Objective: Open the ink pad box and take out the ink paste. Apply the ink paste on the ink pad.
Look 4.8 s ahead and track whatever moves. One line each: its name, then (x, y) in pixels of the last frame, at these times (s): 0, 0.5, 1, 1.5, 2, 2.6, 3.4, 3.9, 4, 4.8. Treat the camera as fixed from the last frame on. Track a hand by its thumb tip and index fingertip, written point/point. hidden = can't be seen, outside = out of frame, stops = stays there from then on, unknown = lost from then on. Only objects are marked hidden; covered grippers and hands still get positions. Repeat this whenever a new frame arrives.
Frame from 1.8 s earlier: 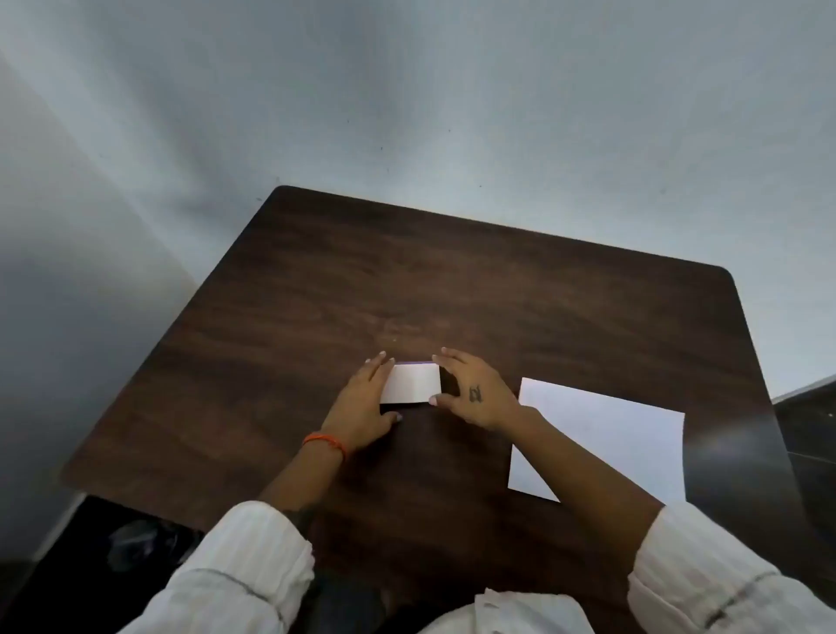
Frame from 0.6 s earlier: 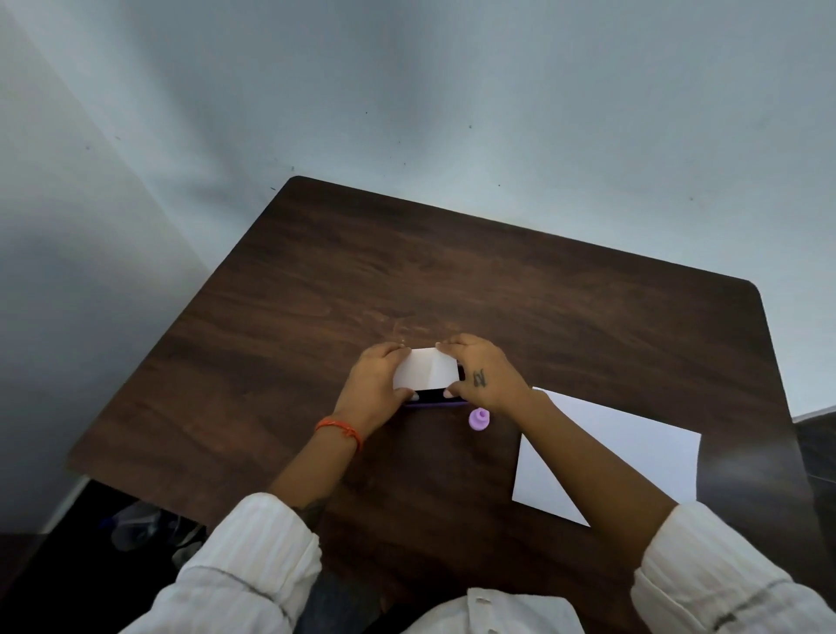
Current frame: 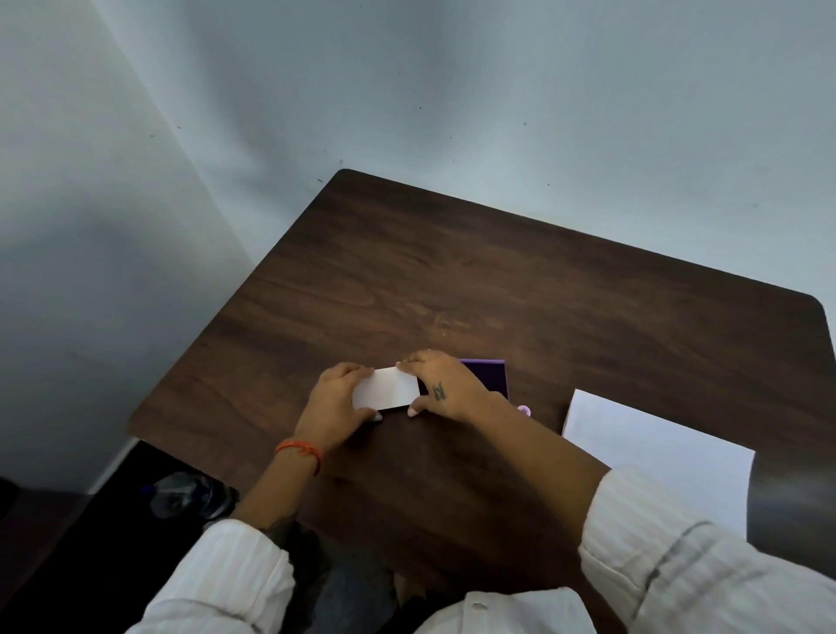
small pink stamp body: (524, 410) (525, 413) (527, 415) (532, 409) (539, 409) (539, 415) (575, 409) (574, 410) (572, 408) (551, 394)
round pink stamp cap: hidden hidden hidden hidden (524, 412) (524, 413) (518, 426) (511, 437) stops
left hand: (380, 413)/(368, 365) (407, 403)/(401, 351) (508, 433)/(512, 395) (518, 424)/(519, 399) (530, 420)/(527, 401) (530, 423)/(526, 401) (520, 441)/(525, 410) (511, 450)/(516, 426) (510, 452)/(514, 425) (460, 403)/(454, 375)
right hand: (410, 408)/(399, 357) (415, 391)/(408, 343) (510, 403)/(513, 400) (520, 405)/(521, 404) (531, 402)/(532, 395) (537, 405)/(532, 399) (574, 415)/(566, 403) (577, 420)/(567, 397) (575, 418)/(564, 396) (549, 403)/(547, 380)

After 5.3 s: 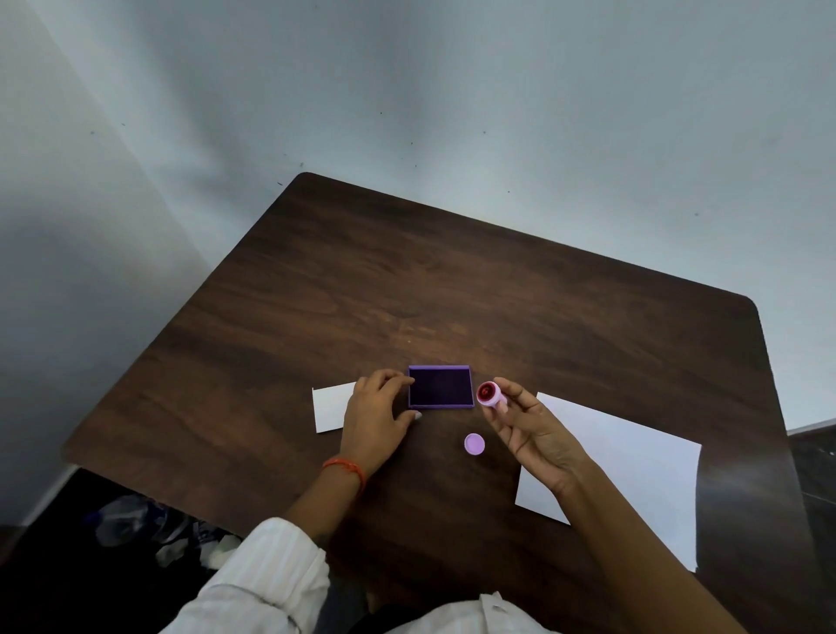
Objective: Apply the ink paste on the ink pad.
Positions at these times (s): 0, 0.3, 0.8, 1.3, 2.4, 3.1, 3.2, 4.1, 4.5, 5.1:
small pink stamp body: (491, 395) (485, 393) (481, 388) (472, 385) (439, 390) (438, 391) (437, 390) (436, 390) (448, 389) (445, 389)
left hand: (417, 410)/(410, 374) (421, 413)/(409, 361) (426, 406)/(407, 358) (436, 411)/(414, 361) stops
right hand: (493, 406)/(491, 383) (490, 405)/(483, 383) (482, 395)/(476, 376) (468, 391)/(470, 377) (434, 398)/(433, 379) (439, 389)/(435, 379) (439, 392)/(434, 378) (436, 403)/(432, 378) (450, 386)/(446, 379) (446, 392)/(441, 373)

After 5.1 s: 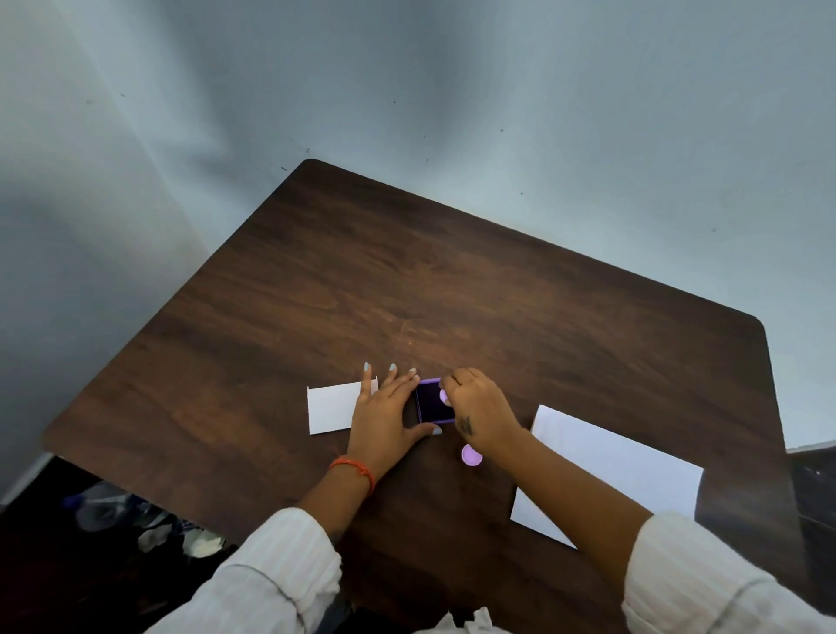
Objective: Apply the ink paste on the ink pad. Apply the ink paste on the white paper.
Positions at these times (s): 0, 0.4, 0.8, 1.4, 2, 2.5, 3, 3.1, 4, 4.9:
small pink stamp body: (445, 396) (445, 395) (446, 396) (553, 413) (611, 454) (571, 419) (563, 421) (561, 422) (548, 421) (614, 422)
left hand: (439, 422)/(419, 369) (440, 422)/(419, 368) (440, 423)/(419, 368) (454, 424)/(422, 357) (547, 468)/(545, 403) (553, 475)/(537, 402) (550, 474)/(542, 407) (550, 474)/(542, 406) (552, 470)/(536, 398) (554, 472)/(538, 397)
right hand: (446, 399)/(442, 379) (449, 398)/(444, 381) (452, 397)/(440, 380) (554, 417)/(546, 404) (612, 460)/(604, 447) (565, 413)/(571, 410) (559, 417)/(563, 411) (557, 424)/(559, 411) (550, 422)/(549, 405) (614, 423)/(611, 414)

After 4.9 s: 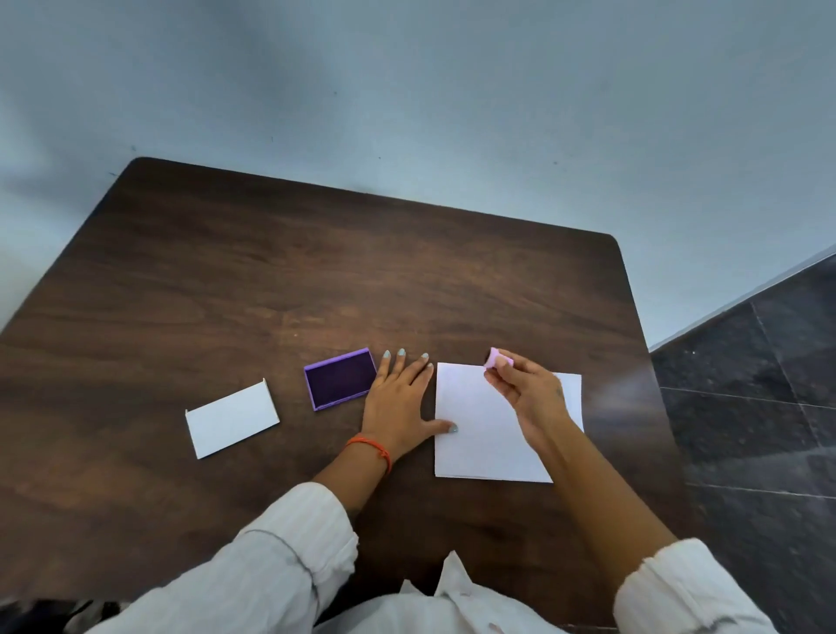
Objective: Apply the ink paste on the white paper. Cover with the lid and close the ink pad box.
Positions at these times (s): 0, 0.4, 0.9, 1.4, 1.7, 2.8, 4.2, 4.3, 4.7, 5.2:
small pink stamp body: (498, 359) (502, 404) (494, 406) (463, 416) (443, 424) (413, 428) (401, 425) (401, 425) (405, 429) (412, 436)
round pink stamp cap: hidden hidden hidden (378, 428) (382, 429) (394, 429) (381, 428) (385, 427) (390, 431) (400, 434)
left hand: (458, 420)/(433, 355) (455, 415)/(429, 354) (420, 415)/(405, 369) (389, 432)/(379, 397) (392, 433)/(388, 404) (400, 439)/(398, 399) (394, 437)/(383, 408) (395, 437)/(383, 407) (399, 439)/(390, 411) (405, 444)/(404, 418)
right hand: (497, 360)/(494, 352) (501, 402)/(493, 395) (490, 407)/(484, 397) (464, 417)/(455, 406) (446, 422)/(440, 415) (403, 424)/(403, 412) (390, 422)/(392, 412) (390, 426)/(392, 414) (393, 429)/(392, 418) (405, 427)/(397, 428)

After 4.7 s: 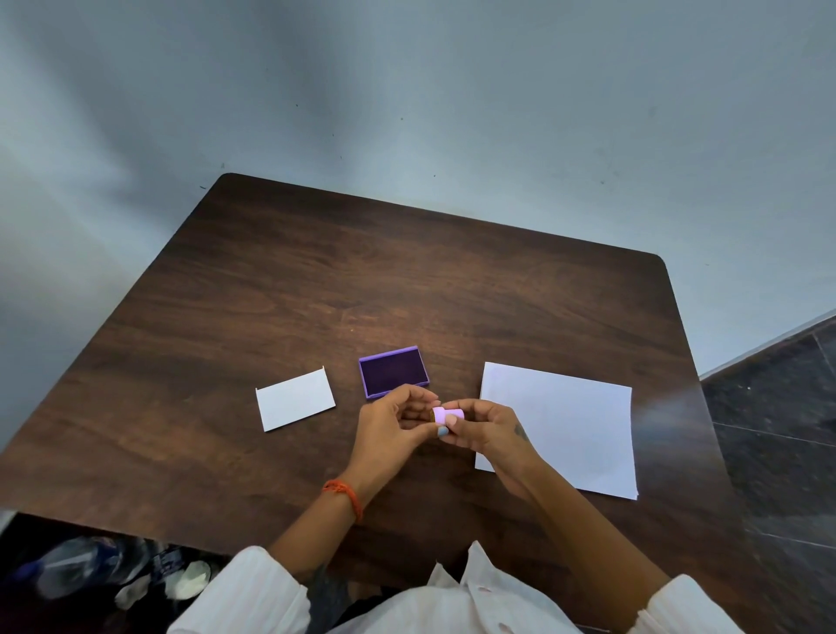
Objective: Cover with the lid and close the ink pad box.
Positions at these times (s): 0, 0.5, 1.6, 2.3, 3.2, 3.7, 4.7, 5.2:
white rectangular ink pad lid: (295, 399) (295, 399) (295, 399) (295, 399) (295, 400) (362, 369) (397, 373) (397, 373)
small pink stamp body: (452, 417) (459, 422) (454, 406) (439, 405) stops
left hand: (446, 425)/(440, 397) (452, 430)/(452, 405) (439, 435)/(429, 391) (395, 415)/(382, 376) (296, 422)/(277, 378) (355, 389)/(341, 344) (390, 390)/(374, 347) (389, 392)/(374, 349)
right hand: (439, 417)/(439, 407) (452, 416)/(443, 417) (441, 404)/(446, 401) (416, 397)/(434, 371) (323, 407)/(310, 361) (386, 378)/(376, 333) (414, 387)/(412, 346) (414, 389)/(413, 348)

